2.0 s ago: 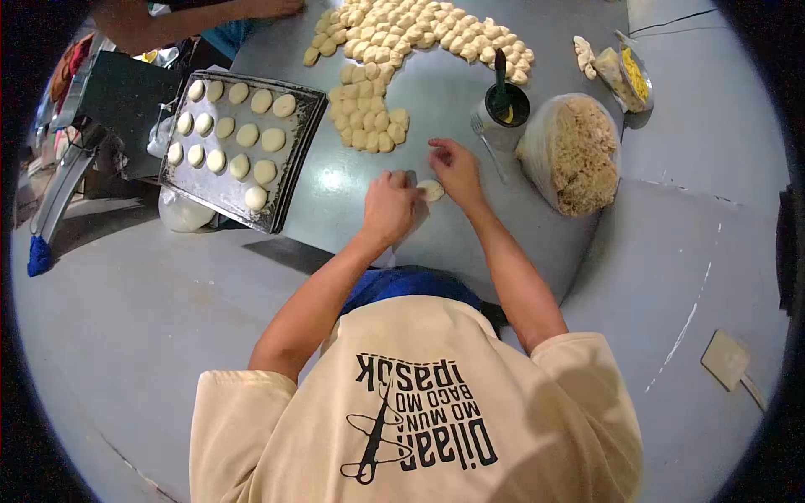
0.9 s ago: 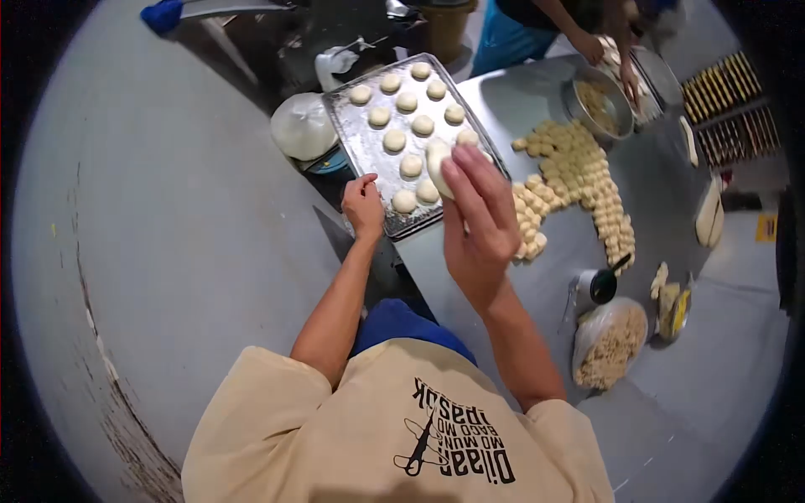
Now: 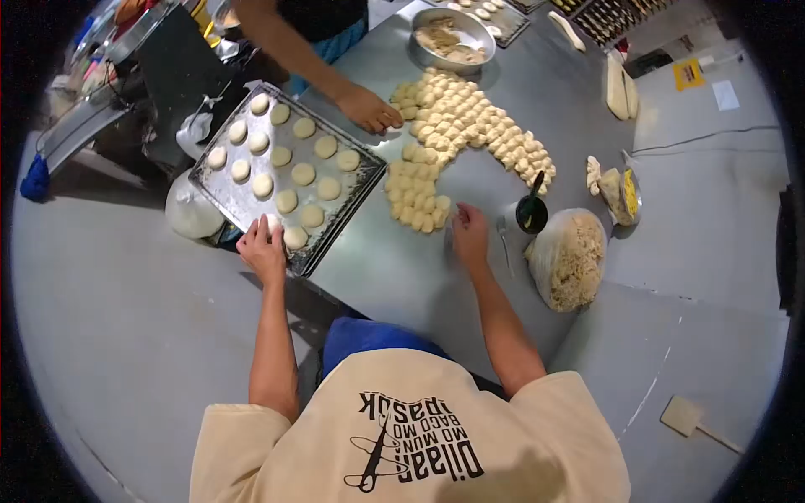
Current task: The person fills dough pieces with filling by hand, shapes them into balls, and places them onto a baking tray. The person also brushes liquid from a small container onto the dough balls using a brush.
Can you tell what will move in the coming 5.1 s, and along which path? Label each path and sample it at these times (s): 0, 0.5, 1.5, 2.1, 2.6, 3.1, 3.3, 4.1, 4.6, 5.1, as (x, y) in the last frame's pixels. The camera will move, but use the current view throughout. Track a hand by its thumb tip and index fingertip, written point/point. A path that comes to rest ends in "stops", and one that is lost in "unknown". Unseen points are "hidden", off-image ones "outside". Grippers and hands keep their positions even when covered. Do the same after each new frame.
filled dough ball: (443, 204) (477, 205) (458, 296) (524, 285) (537, 293) (521, 274) (528, 280) (514, 292) (468, 279) (472, 282)
left hand: (280, 229)/(264, 217) (421, 237)/(415, 226) (469, 308)/(469, 295) (540, 295)/(534, 286) (552, 293)/(544, 295) (534, 276)/(527, 276) (539, 283)/(536, 281) (519, 294)/(520, 285) (479, 281)/(474, 274) (478, 287)/(479, 277)
right hand: (453, 216)/(458, 209) (480, 209)/(485, 205) (552, 288)/(564, 282) (549, 291)/(559, 290) (550, 304)/(552, 299) (552, 284)/(559, 280) (553, 287)/(558, 286) (527, 295)/(521, 287) (474, 284)/(472, 278) (475, 279)/(479, 273)

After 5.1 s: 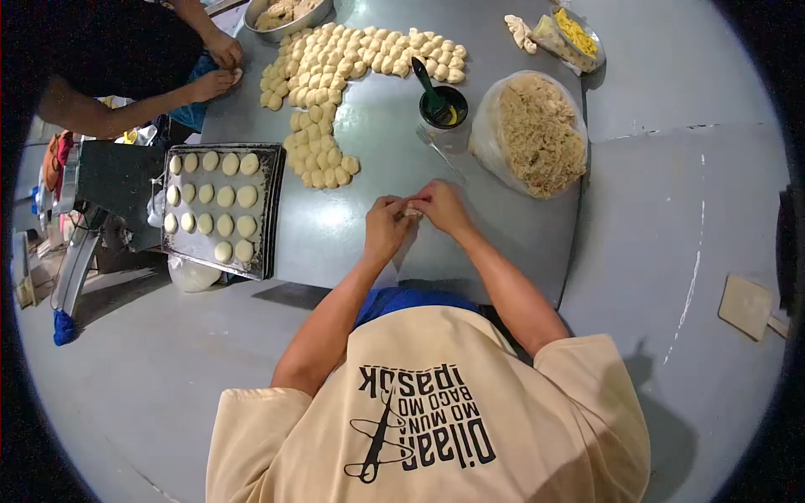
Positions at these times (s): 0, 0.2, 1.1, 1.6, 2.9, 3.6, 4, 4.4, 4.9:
filled dough ball: (413, 210) (411, 212) (410, 207) (410, 207) (195, 261) (202, 249) stops
filled dough ball: hidden hidden (357, 163) (357, 163) (357, 163) (369, 174) (440, 195) (444, 206) (426, 215)
left hand: (412, 214)/(409, 203) (406, 216)/(406, 205) (387, 220)/(390, 204) (324, 225)/(325, 221) (197, 258)/(192, 257) (351, 181)/(365, 188) (449, 194)/(456, 189) (460, 209)/(462, 199) (442, 213)/(441, 207)
right hand: (413, 206)/(416, 197) (413, 207)/(410, 197) (403, 181)/(406, 156) (400, 169)/(404, 144) (331, 196)/(329, 184) (367, 188)/(371, 177) (447, 196)/(449, 185) (543, 200)/(562, 187) (548, 194)/(559, 180)

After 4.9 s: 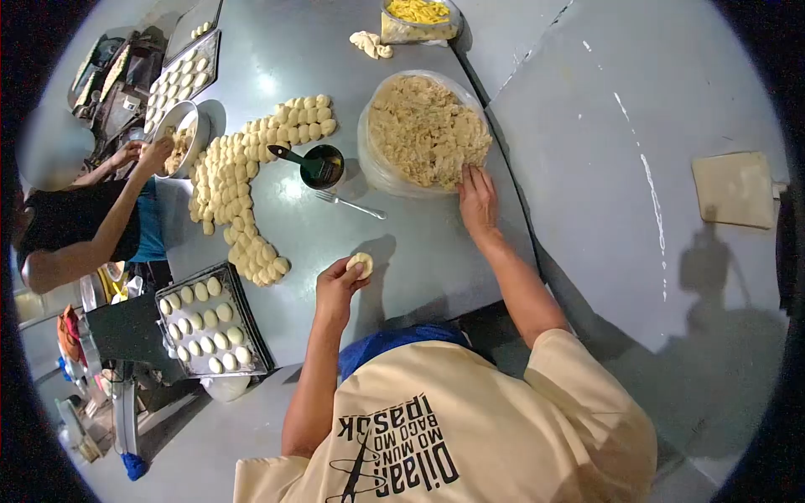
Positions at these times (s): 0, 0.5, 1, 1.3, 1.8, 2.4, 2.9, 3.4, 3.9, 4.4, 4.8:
filled dough ball: (360, 265) (374, 250) (384, 230) (424, 204) (426, 182) (379, 185) (331, 251) (328, 263) (332, 267) (326, 269) (327, 274)
left hand: (359, 264)/(360, 257) (378, 248)/(379, 245) (385, 231)/(390, 227) (418, 203)/(421, 203) (432, 175)/(434, 173) (368, 186)/(373, 170) (321, 257)/(322, 245) (317, 273)/(317, 270) (319, 276)/(313, 266) (326, 283)/(321, 270) (305, 295)/(309, 285)
right hand: (464, 184)/(466, 165) (465, 188)/(463, 176) (461, 208)/(458, 199) (437, 210)/(438, 197) (445, 184)/(434, 165) (415, 157)/(417, 137) (330, 248)/(325, 239) (326, 268)/(326, 258) (326, 270)/(325, 263) (331, 276)/(304, 264) (301, 262)/(293, 232)

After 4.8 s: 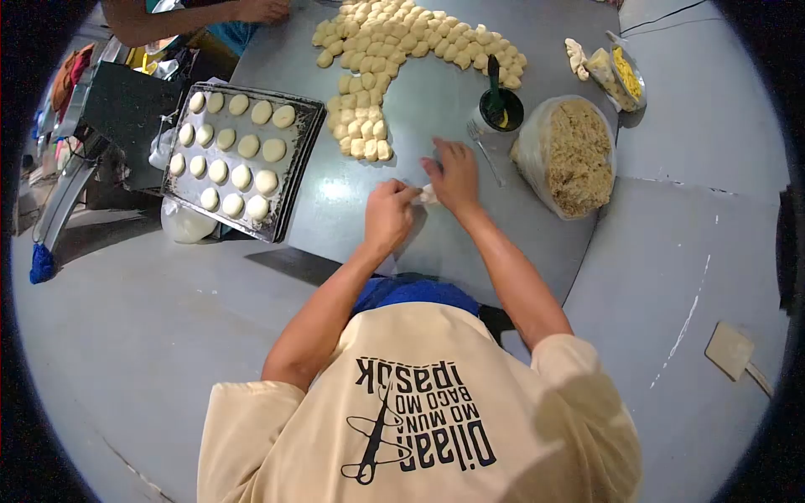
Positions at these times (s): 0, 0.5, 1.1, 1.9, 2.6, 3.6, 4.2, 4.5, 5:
filled dough ball: (428, 194) (430, 192) (111, 189) (180, 207) (190, 189) stops
filled dough ball: hidden hidden hidden hidden (378, 149) (513, 197) (517, 205) (490, 200) (491, 180)
left hand: (408, 198)/(418, 193) (332, 200)/(342, 189) (178, 230)/(176, 221) (179, 206)/(175, 207) (323, 170)/(325, 155) (516, 193)/(517, 187) (514, 199)/(516, 199) (489, 195)/(489, 193) (492, 179)/(492, 174)
right hand: (419, 165)/(434, 135) (437, 164)/(445, 138) (117, 195)/(94, 195) (363, 143)/(364, 135) (377, 153)/(386, 143) (516, 200)/(516, 190) (577, 179)/(582, 174) (584, 157)/(590, 147) (582, 162)/(580, 153)

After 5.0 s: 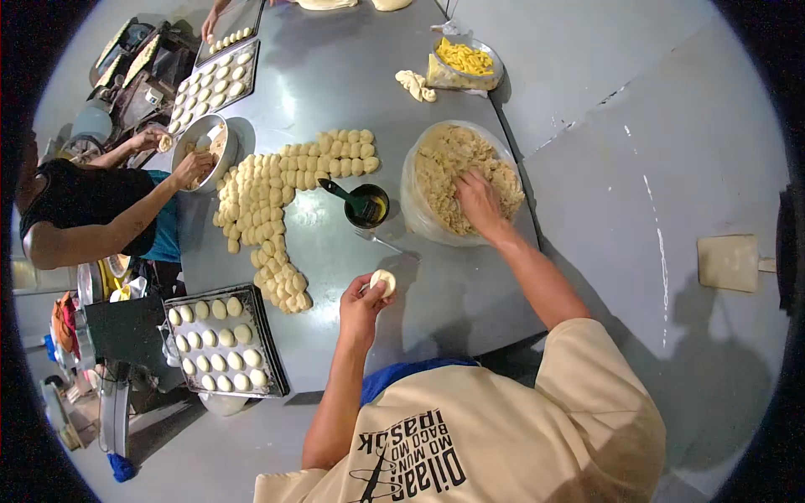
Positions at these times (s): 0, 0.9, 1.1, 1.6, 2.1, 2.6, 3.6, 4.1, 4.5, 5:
filled dough ball: (382, 283) (462, 205) (473, 208) (426, 250) (357, 303) (362, 302) (363, 307) (365, 309) (367, 312) (370, 306)
left hand: (381, 283)/(382, 275) (473, 208)/(472, 207) (481, 211)/(482, 204) (426, 257)/(425, 248) (346, 311)/(352, 307) (346, 312)/(344, 308) (360, 330)/(354, 316) (354, 336)/(358, 320) (327, 350)/(326, 340) (289, 368)/(289, 358)
right hand: (464, 191)/(457, 184) (479, 217)/(477, 205) (491, 204)/(493, 193) (433, 251)/(427, 235) (358, 310)/(355, 301) (355, 311)/(350, 301) (365, 319)/(344, 308) (365, 315)/(364, 306) (330, 299)/(326, 268) (363, 306)/(350, 285)

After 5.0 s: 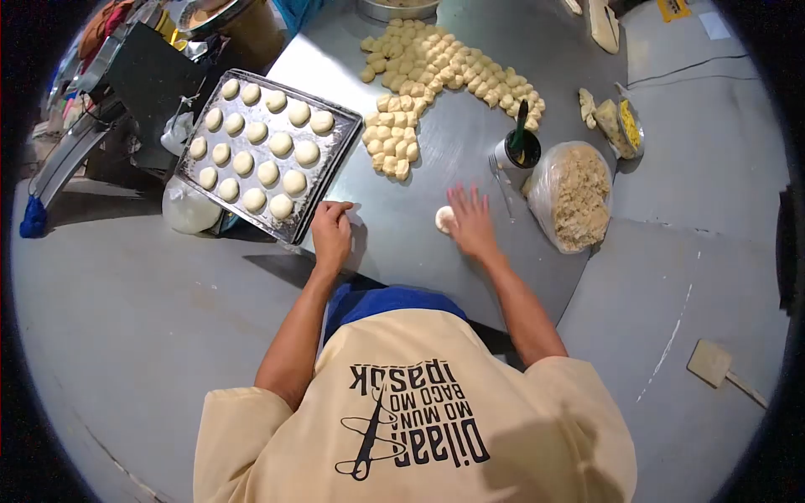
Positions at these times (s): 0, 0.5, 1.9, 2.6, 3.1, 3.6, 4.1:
filled dough ball: (447, 219) (334, 166) (181, 166) stops
filled dough ball: (250, 93) (250, 93) (250, 93) (250, 93) (250, 93) (243, 95) (233, 92)
left hand: (341, 214)/(350, 206) (322, 174)/(319, 161) (198, 111)/(194, 110) (186, 150)/(177, 142) (188, 162)/(177, 153) (230, 128)/(224, 111) (203, 173)/(193, 151)
right hand: (453, 213)/(457, 188) (357, 184)/(357, 158) (215, 89)/(210, 75) (211, 120)/(201, 108) (197, 133)/(192, 122) (245, 99)/(235, 88) (228, 134)/(211, 124)

